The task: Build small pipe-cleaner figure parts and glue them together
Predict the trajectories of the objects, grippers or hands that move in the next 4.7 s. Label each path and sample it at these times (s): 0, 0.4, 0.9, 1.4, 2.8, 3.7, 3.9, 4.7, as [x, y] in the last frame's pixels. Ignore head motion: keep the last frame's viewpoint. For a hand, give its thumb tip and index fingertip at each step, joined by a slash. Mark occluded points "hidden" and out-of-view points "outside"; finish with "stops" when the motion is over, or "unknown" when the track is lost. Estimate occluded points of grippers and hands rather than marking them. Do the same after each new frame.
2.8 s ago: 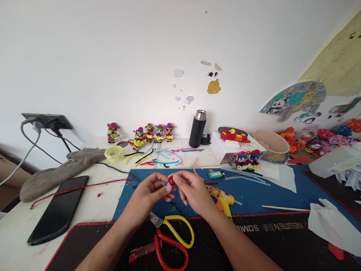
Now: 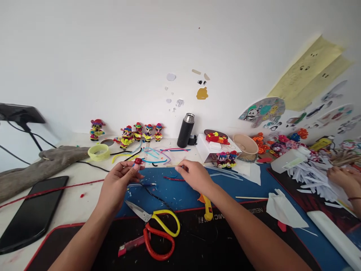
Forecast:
small pipe-cleaner figure part with red top: [138, 161] [140, 162] [142, 163] [142, 163] [146, 165] [162, 181] [164, 183] [161, 178]
pale pink pipe cleaner: hidden hidden [186, 154] [181, 160] [160, 178] [167, 180] stops
left hand: [142, 165]/[136, 165] [143, 165]/[137, 166] [145, 166]/[139, 167] [145, 165]/[138, 168] [148, 166]/[143, 170] [160, 182]/[158, 184] [162, 186]/[161, 187] [160, 180]/[158, 181]
right hand: [177, 167]/[177, 171] [176, 170]/[182, 171] [185, 160]/[186, 162] [182, 162]/[185, 161] [181, 156]/[182, 161] [171, 154]/[172, 156] [170, 154]/[171, 155] [177, 162]/[180, 165]

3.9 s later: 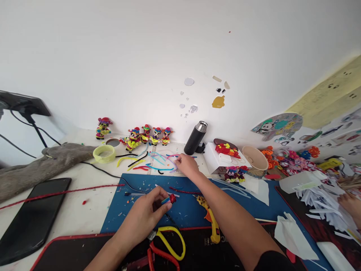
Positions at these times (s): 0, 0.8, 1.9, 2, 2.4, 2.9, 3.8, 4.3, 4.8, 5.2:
small pipe-cleaner figure part with red top: [172, 199] [169, 193] [153, 177] [154, 177] [154, 177] [156, 178] stops
pale pink pipe cleaner: [176, 195] [176, 198] [168, 195] [169, 195] [168, 194] [167, 196] [168, 196] [169, 195] [186, 199] [182, 204]
pale pink pipe cleaner: [173, 160] [178, 165] [174, 184] [176, 183] [171, 185] [171, 184] [172, 186] [172, 194] [183, 192] [185, 207]
left hand: [171, 202]/[168, 202] [169, 196]/[165, 196] [157, 180]/[150, 180] [157, 180]/[150, 180] [157, 181]/[150, 180] [158, 181]/[151, 181] [158, 182]/[150, 182] stops
right hand: [176, 161]/[177, 162] [184, 172]/[187, 175] [175, 197]/[172, 192] [176, 195]/[173, 189] [175, 202]/[171, 189] [174, 201]/[172, 201] [175, 196]/[178, 193] [178, 198]/[177, 198] [184, 195]/[185, 200] [190, 214]/[192, 218]

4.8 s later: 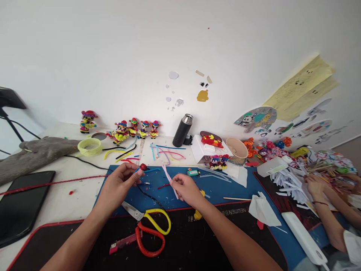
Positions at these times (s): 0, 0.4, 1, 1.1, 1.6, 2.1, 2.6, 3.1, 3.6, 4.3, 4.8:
small pipe-cleaner figure part with red top: [143, 167] [144, 167] [144, 168] [144, 168] [147, 170] [162, 197] [168, 251] [166, 257] [167, 252] stops
pale pink pipe cleaner: [171, 183] [167, 187] [156, 210] stops
pale pink pipe cleaner: [170, 179] [171, 191] [172, 219] stops
short dark red pipe cleaner: [164, 186] [164, 186] [164, 186] [164, 186] [165, 183] [165, 161] [134, 178] [56, 188] [55, 195] stops
bright blue pipe cleaner: [152, 171] [152, 171] [152, 171] [152, 171] [152, 171] [152, 171] [152, 171] [152, 171] [152, 171] [143, 172] [137, 173]
left hand: [146, 169]/[140, 171] [146, 170]/[139, 170] [147, 171]/[139, 171] [148, 171]/[140, 171] [148, 173]/[142, 172] [162, 199]/[157, 197] outside/[165, 249] outside/[166, 259] [166, 261]/[164, 245] stops
right hand: [171, 182]/[172, 186] [176, 197]/[178, 200] [178, 202]/[178, 204] [178, 192]/[178, 193] [172, 183]/[171, 184] [169, 165]/[169, 167] [130, 168]/[135, 168] [54, 184]/[58, 182] [163, 169]/[161, 172] [155, 171]/[154, 167] [154, 174]/[153, 174]

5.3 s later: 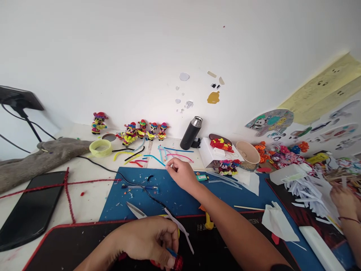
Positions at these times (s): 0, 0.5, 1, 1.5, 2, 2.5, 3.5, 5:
small pipe-cleaner figure part with red top: [178, 263] [179, 262] [178, 261] [179, 261] [175, 257] [175, 237] [174, 203] [159, 188]
bright blue pipe cleaner: [155, 158] [167, 151] [172, 151] stops
light blue pipe cleaner: [161, 154] [161, 154] [161, 154] [161, 154] [161, 154] [160, 154] [163, 156] [164, 188]
left hand: outside/[175, 255] outside/[174, 259] outside/[174, 258] outside/[175, 259] outside/[176, 260] outside/[176, 261] [173, 207]/[169, 205] [153, 181]/[152, 187]
right hand: [168, 167]/[167, 169] [173, 154]/[171, 156] [158, 176]/[156, 177] [156, 177]/[154, 178] [154, 170]/[152, 172] [160, 160]/[164, 160] [166, 159]/[170, 165] [172, 190]/[176, 196]

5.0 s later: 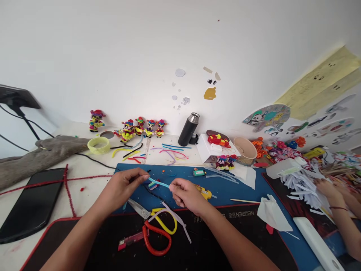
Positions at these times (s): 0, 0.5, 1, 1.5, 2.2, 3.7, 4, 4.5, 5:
light blue pipe cleaner: [160, 183] [159, 188] [161, 184] [160, 185] [154, 168] [122, 164] [123, 164] [126, 167] [141, 180]
light blue pipe cleaner: [140, 142] [140, 142] [140, 142] [140, 142] [140, 142] hidden hidden [132, 141] [149, 170]
left hand: [149, 176]/[149, 182] [147, 187]/[143, 197] [146, 185]/[144, 192] [141, 181]/[136, 186] [131, 167]/[134, 154] [124, 155]/[128, 164] [125, 155]/[130, 165] [128, 157]/[133, 165] [146, 168]/[144, 178]
right hand: [168, 185]/[173, 190] [172, 184]/[174, 189] [179, 179]/[180, 183] [181, 182]/[182, 186] [165, 172]/[169, 178] [137, 144]/[135, 143] [140, 144]/[136, 144] [139, 147]/[137, 147] [147, 175]/[151, 174]

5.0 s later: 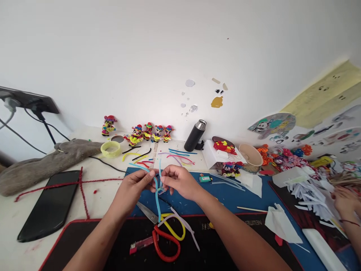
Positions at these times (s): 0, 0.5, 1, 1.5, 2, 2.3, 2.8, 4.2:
light blue pipe cleaner: [156, 184] [163, 208] [173, 224] [175, 220] [173, 213] [173, 204] [172, 204] [140, 235]
light blue pipe cleaner: [160, 175] [168, 192] [175, 206] [173, 213] [173, 210] [172, 203] [172, 202] [170, 217]
left hand: [159, 173]/[156, 182] [172, 190]/[167, 191] [181, 204]/[175, 204] [171, 195]/[167, 199] [166, 188]/[164, 186] [160, 182]/[159, 179] [163, 182]/[159, 179] [164, 191]/[160, 189]
right hand: [159, 180]/[162, 179] [167, 191]/[168, 194] [170, 212]/[169, 218] [173, 219]/[177, 236] [179, 221]/[183, 236] [179, 210]/[183, 226] [178, 210]/[182, 227] [191, 208]/[182, 214]

